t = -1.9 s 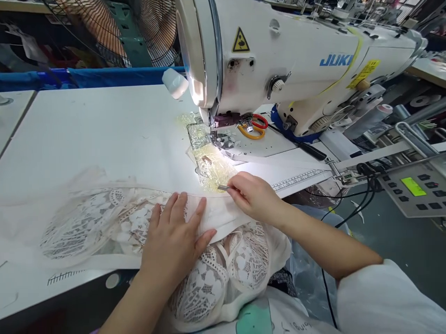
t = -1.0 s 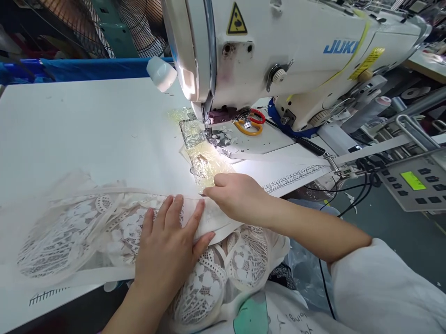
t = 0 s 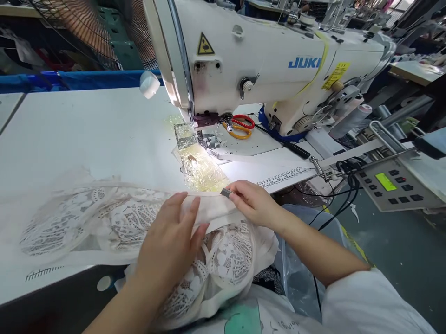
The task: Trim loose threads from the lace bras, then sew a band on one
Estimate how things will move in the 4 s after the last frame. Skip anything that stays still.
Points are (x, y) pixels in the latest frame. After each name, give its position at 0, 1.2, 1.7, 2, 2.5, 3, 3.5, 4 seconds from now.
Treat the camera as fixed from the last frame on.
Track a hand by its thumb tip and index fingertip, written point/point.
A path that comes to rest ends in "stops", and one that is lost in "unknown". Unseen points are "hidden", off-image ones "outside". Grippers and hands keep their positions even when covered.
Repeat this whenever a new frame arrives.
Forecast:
white lace bra: (98, 220) (99, 216) (108, 215) (106, 214) (112, 211) (119, 212) (117, 210) (132, 202)
small metal blade: (226, 193) (198, 193) (222, 191) (228, 183) (208, 191) (234, 189) (222, 190) (244, 188)
left hand: (200, 222)/(194, 202) (212, 224)/(202, 200) (211, 224)/(203, 199) (225, 224)/(213, 197) (229, 223)/(218, 200) (229, 221)/(221, 197) (242, 223)/(232, 197) (242, 220)/(235, 194)
right hand: (231, 196)/(232, 201) (208, 196)/(204, 196) (233, 193)/(228, 195) (234, 186)/(223, 183) (217, 195)/(213, 197) (245, 190)/(239, 193) (231, 193)/(226, 195) (255, 189)/(248, 191)

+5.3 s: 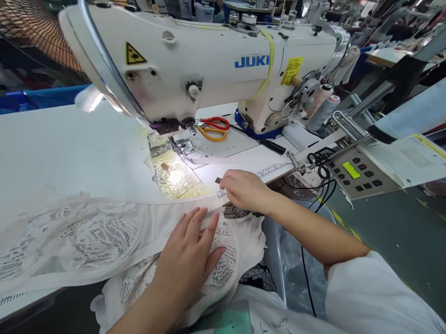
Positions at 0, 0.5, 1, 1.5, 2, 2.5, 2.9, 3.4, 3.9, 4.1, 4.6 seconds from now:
white lace bra: (57, 239) (40, 259) (49, 252) (60, 253) (75, 247) (97, 237) (93, 238) (74, 244) (75, 242) (72, 243) (79, 239)
small metal blade: (219, 181) (195, 190) (195, 177) (183, 191) hidden hidden hidden (148, 198) (149, 203) (150, 203) (156, 202)
left hand: (220, 241)/(218, 214) (216, 243)/(207, 215) (211, 245)/(209, 218) (154, 232)/(158, 215) (152, 241)/(161, 218) (160, 244)/(155, 220) (155, 240)/(153, 216) (154, 238)/(151, 214) (155, 236)/(151, 214) stops
right hand: (226, 189)/(218, 188) (203, 198)/(206, 201) (200, 185)/(203, 187) (189, 202)/(193, 200) (187, 191)/(189, 189) (161, 209)/(167, 213) (154, 192)/(163, 194) (152, 199)/(151, 195) (150, 203)/(159, 203) (153, 204)/(162, 205) (159, 201)/(166, 203)

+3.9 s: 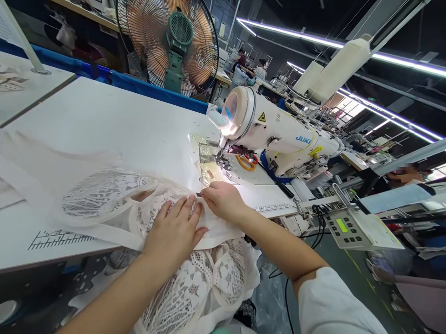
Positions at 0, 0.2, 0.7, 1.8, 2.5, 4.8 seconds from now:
small metal blade: (199, 195) (200, 195) (207, 196) (204, 192) (209, 191) hidden
right hand: (204, 195)/(204, 199) (205, 197)/(206, 201) (213, 196)/(213, 200) (207, 203)/(209, 204) (212, 199)/(214, 203) unknown

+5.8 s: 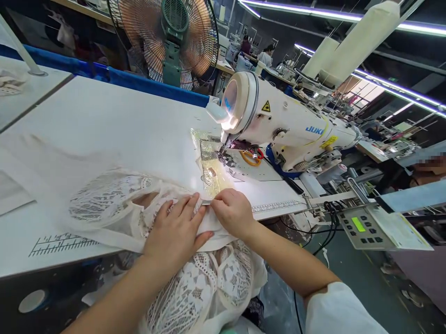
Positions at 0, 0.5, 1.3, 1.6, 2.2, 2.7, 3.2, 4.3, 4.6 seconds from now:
white lace bra: (143, 208) (143, 208) (143, 208) (144, 208) (146, 207) (160, 218) (160, 212) (152, 213) (153, 214)
small metal blade: (207, 202) (207, 199) (206, 201) (217, 195) (203, 184) hidden hidden hidden hidden
left hand: (206, 229)/(204, 207) (207, 229)/(206, 204) (206, 229)/(206, 204) (206, 229)/(205, 206) (207, 228)/(199, 205) (206, 245)/(203, 221) (212, 229)/(204, 209) (204, 223)/(199, 199) (208, 222)/(199, 197)
right hand: (214, 203)/(214, 207) (216, 199)/(216, 204) (213, 201)/(215, 207) (225, 193)/(225, 198) (203, 195)/(206, 197) (232, 164)/(231, 166) (222, 194)/(219, 193) (209, 191)/(209, 197) (215, 194)/(205, 193)

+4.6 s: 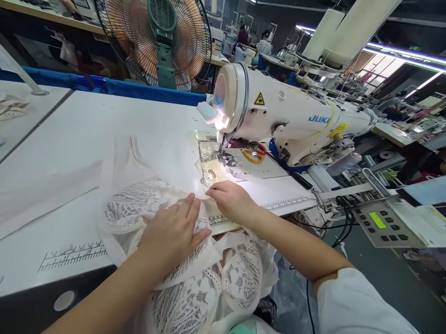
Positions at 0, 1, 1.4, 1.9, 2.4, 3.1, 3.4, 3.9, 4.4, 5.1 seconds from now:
white lace bra: (152, 223) (152, 223) (151, 224) (153, 224) (150, 225) (150, 226) (164, 187) (189, 179) (186, 172) (188, 171)
small metal blade: hidden (203, 195) (200, 191) (200, 196) (205, 195) (239, 180) (252, 174) (269, 167) (275, 166) (275, 166)
left hand: (208, 228)/(199, 201) (204, 227)/(199, 204) (204, 227)/(200, 203) (204, 227)/(200, 203) (204, 227)/(202, 204) (204, 225)/(198, 205) (210, 209)/(210, 189) (218, 148)/(210, 139) (182, 151)/(187, 155) (223, 189)/(221, 168)
right hand: (215, 197)/(204, 197) (202, 200)/(202, 200) (205, 193)/(206, 197) (205, 201)/(207, 205) (212, 199)/(211, 201) (208, 175)/(206, 177) unknown

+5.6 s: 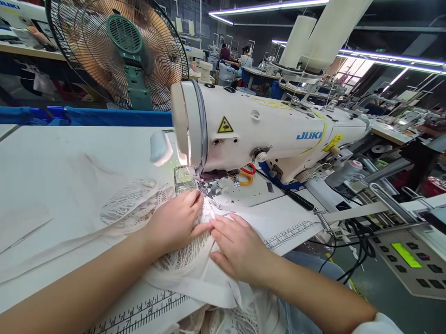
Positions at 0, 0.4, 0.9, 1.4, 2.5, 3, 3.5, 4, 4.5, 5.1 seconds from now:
left hand: (211, 223)/(203, 200) (210, 225)/(205, 201) (209, 219)/(203, 199) (204, 254)/(208, 219) (206, 230)/(204, 207) (203, 218)/(197, 198) (199, 220)/(194, 204) (197, 222)/(193, 206) (201, 226)/(199, 207) (202, 223)/(199, 206)
right hand: (211, 255)/(208, 235) (217, 258)/(209, 243) (217, 252)/(212, 238) (214, 265)/(211, 242) (210, 245)/(214, 242) (213, 241)/(208, 231) (214, 234)/(203, 229) (212, 223)/(206, 224) (212, 227)/(206, 230) (213, 229)/(204, 227)

